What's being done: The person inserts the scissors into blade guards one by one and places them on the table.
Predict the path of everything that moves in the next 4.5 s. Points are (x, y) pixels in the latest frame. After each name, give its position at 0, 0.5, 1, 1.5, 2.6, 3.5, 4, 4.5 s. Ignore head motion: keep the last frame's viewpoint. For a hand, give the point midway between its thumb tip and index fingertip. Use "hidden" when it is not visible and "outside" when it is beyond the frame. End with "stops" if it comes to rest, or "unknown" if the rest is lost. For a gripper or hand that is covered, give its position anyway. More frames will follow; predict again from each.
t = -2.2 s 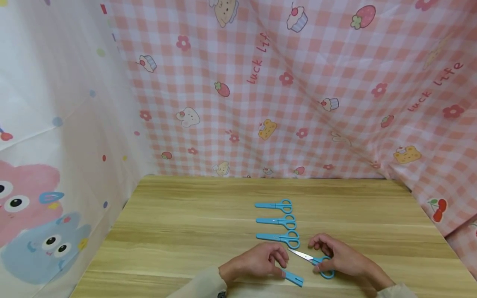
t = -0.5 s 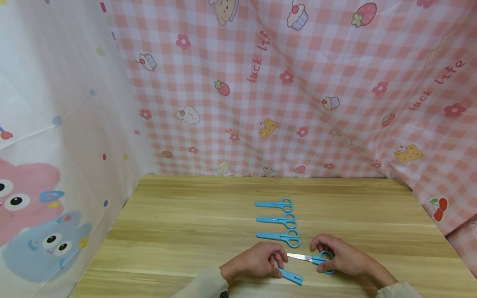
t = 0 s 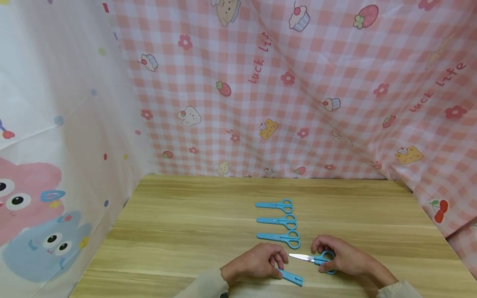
blue-handled scissors: (315, 260) (316, 260) (316, 259) (315, 256) (317, 250) (316, 240) (315, 235) (307, 234)
blue plastic blade guard: (291, 277) (291, 278) (291, 281) (286, 272) (268, 249) (258, 239) (257, 234) (259, 230)
left hand: (281, 265) (281, 267) (281, 270) (276, 262) (265, 243) (261, 234) (262, 231) (261, 226)
right hand: (311, 255) (311, 257) (310, 255) (310, 254) (312, 249) (310, 238) (309, 233) (303, 230)

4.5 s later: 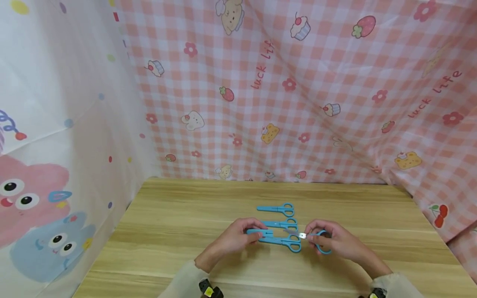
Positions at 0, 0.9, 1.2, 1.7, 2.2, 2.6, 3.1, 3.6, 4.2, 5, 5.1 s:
blue-handled scissors: (309, 237) (300, 239) (300, 240) (297, 240) (293, 239) (292, 238) (291, 238) stops
left hand: (263, 228) (265, 229) (266, 230) (267, 231) stops
right hand: (304, 233) (297, 235) (296, 236) (294, 236) (291, 236) (290, 235) (288, 234) stops

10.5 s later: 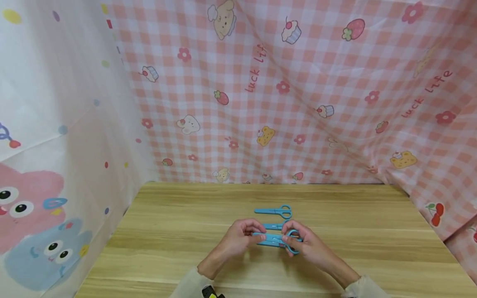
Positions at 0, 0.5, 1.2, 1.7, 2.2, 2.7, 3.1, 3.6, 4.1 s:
blue-handled scissors: (283, 239) (283, 241) (284, 242) (285, 246) (285, 252) (286, 258) stops
blue plastic blade guard: (267, 238) (268, 239) (269, 241) (271, 245) (272, 250) (273, 257) (273, 260) stops
left hand: (264, 230) (264, 233) (264, 233) (263, 238) (262, 241) (262, 248) (262, 250) stops
right hand: (278, 233) (279, 234) (281, 234) (283, 237) (285, 242) (285, 247) stops

